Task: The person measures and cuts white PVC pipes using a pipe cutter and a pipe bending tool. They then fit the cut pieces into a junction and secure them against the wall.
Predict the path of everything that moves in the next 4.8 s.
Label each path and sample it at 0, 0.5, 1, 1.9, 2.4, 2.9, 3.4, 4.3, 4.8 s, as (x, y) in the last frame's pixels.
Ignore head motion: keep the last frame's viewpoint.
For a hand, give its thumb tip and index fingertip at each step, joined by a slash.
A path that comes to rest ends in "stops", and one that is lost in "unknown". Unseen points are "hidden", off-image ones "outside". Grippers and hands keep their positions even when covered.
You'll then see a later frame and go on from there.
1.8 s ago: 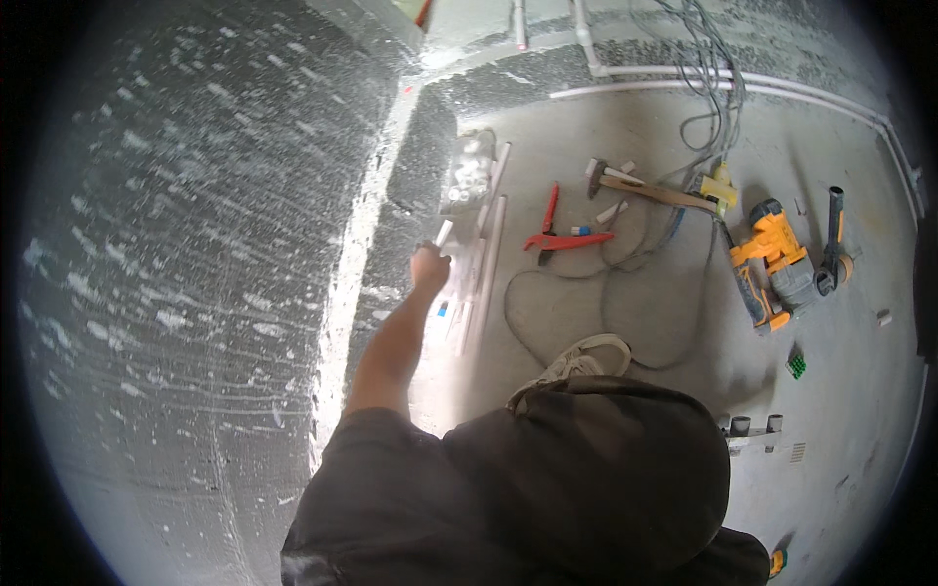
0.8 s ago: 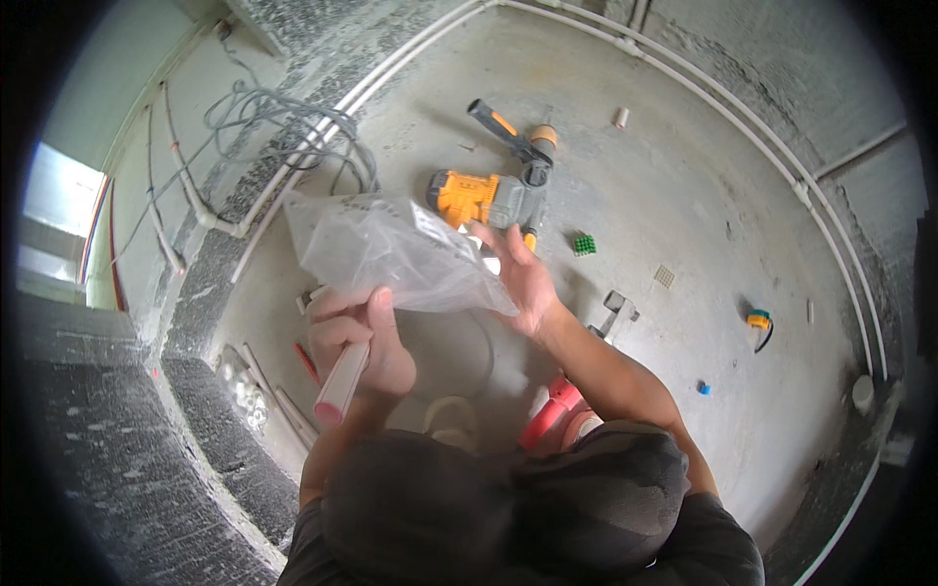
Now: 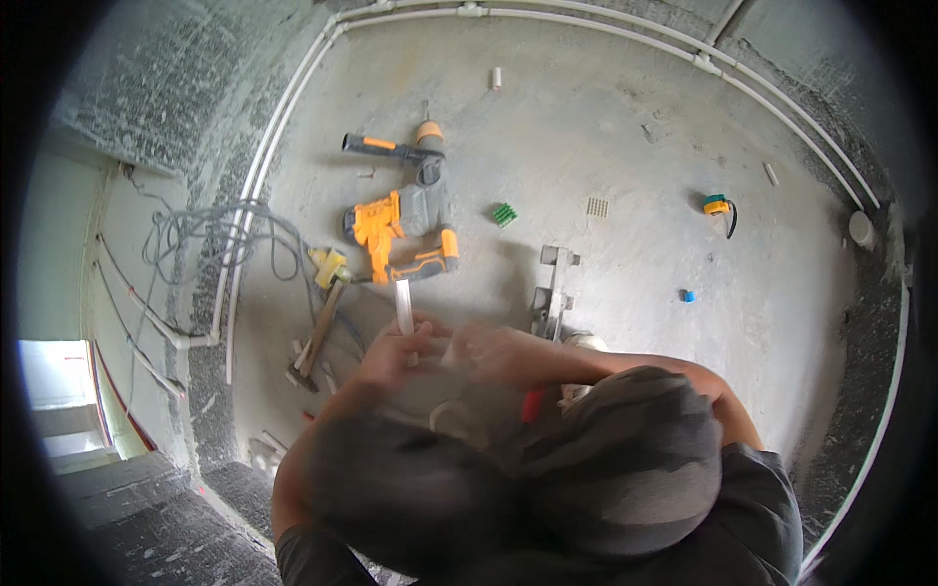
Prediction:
short white pipe piece: (406, 315) (386, 282) (530, 155) (561, 231) (497, 250) (472, 269) (435, 246) (505, 275) (507, 279)
clear plastic bag of fittings: (437, 390) (488, 341) hidden hidden hidden hidden hidden hidden hidden
white elbow fitting: hidden hidden (682, 245) (626, 253) (608, 255) (593, 286) (590, 293) (585, 277) (586, 282)
orange and gray rotary hammer drill: (410, 214) (410, 214) (410, 214) (410, 214) (410, 214) (410, 214) (404, 203) (399, 187) (399, 187)
left hand: (430, 333)/(437, 323) (452, 294)/(461, 297) (551, 176)/(547, 180) (568, 209)/(571, 246) (491, 257)/(490, 251) (465, 277)/(465, 265) (428, 257)/(401, 226) (490, 270)/(493, 271) (500, 286)/(502, 275)
right hand: (472, 375)/(461, 350) (511, 328)/(489, 294) (707, 256)/(657, 239) (597, 229)/(601, 216) (620, 237)/(600, 249) (597, 274)/(584, 288) (596, 284)/(584, 295) (588, 270)/(575, 283) (583, 278)/(581, 294)

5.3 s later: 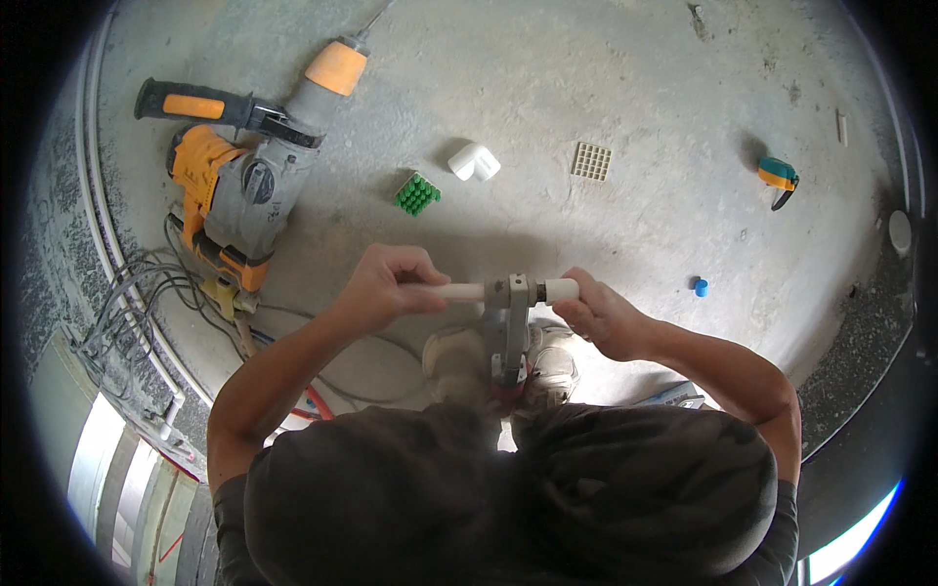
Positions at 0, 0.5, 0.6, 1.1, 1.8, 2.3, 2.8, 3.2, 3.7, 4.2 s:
short white pipe piece: (448, 293) (446, 293) (442, 294) (447, 331) (446, 347) (446, 347) (443, 345) (453, 319) (463, 309) (457, 316)
white elbow fitting: (561, 292) (556, 293) (554, 296) (560, 329) (553, 343) (552, 341) (548, 335) (550, 312) (551, 299) (551, 300)
left hand: (442, 306)/(441, 289) (443, 307)/(444, 288) (439, 312)/(444, 291) (448, 351)/(433, 333) (450, 367)/(434, 348) (448, 370)/(433, 348) (448, 365)/(435, 344) (456, 332)/(450, 319) (463, 323)/(459, 308) (469, 326)/(458, 310)
right hand: (555, 301)/(556, 297) (545, 305)/(547, 296) (550, 303)/(544, 310) (552, 346)/(557, 336) (546, 365)/(549, 340) (545, 364)/(554, 339) (543, 363)/(550, 336) (539, 340)/(545, 319) (540, 327)/(537, 307) (539, 326)/(542, 306)

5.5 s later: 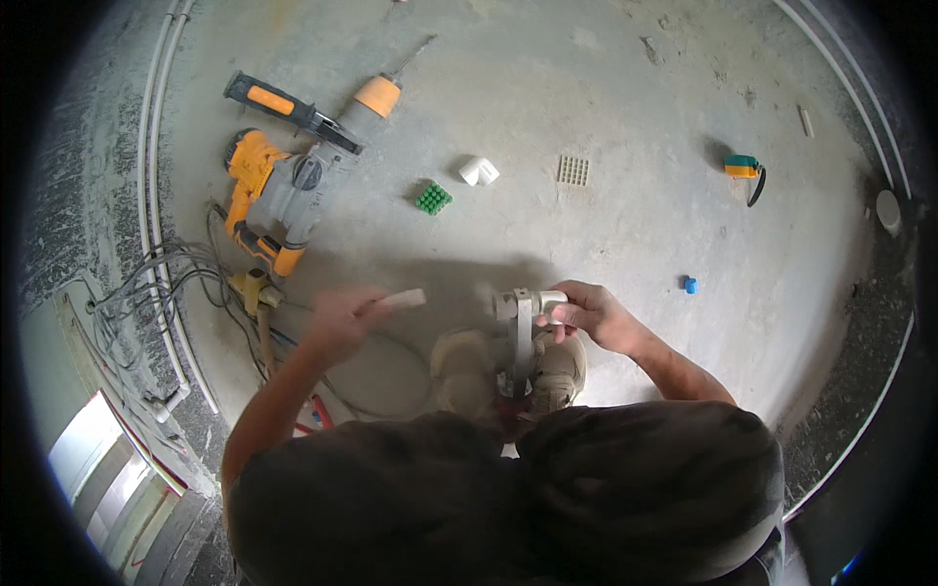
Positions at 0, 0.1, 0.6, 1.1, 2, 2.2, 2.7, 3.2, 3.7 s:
short white pipe piece: (396, 302) (412, 300) (444, 330) (480, 353) (499, 362) (502, 362) (505, 369) (507, 375) (507, 386)
white elbow fitting: (553, 303) (553, 305) (612, 281) (580, 334) (580, 344) (576, 346) (580, 352) (578, 353) (573, 370)
left hand: (384, 312)/(381, 301) (408, 315)/(405, 296) (446, 354)/(442, 319) (483, 368)/(480, 332) (497, 371)/(502, 347) (499, 373)/(502, 353) (510, 379)/(513, 355) (507, 382)/(513, 366) (494, 394)/(506, 379)
right hand: (553, 307)/(542, 306) (555, 305)/(541, 307) (612, 289)/(598, 277) (602, 324)/(558, 332) (579, 353)/(562, 341) (572, 354)/(559, 340) (579, 366)/(563, 351) (566, 377)/(556, 350) (560, 406)/(550, 358)

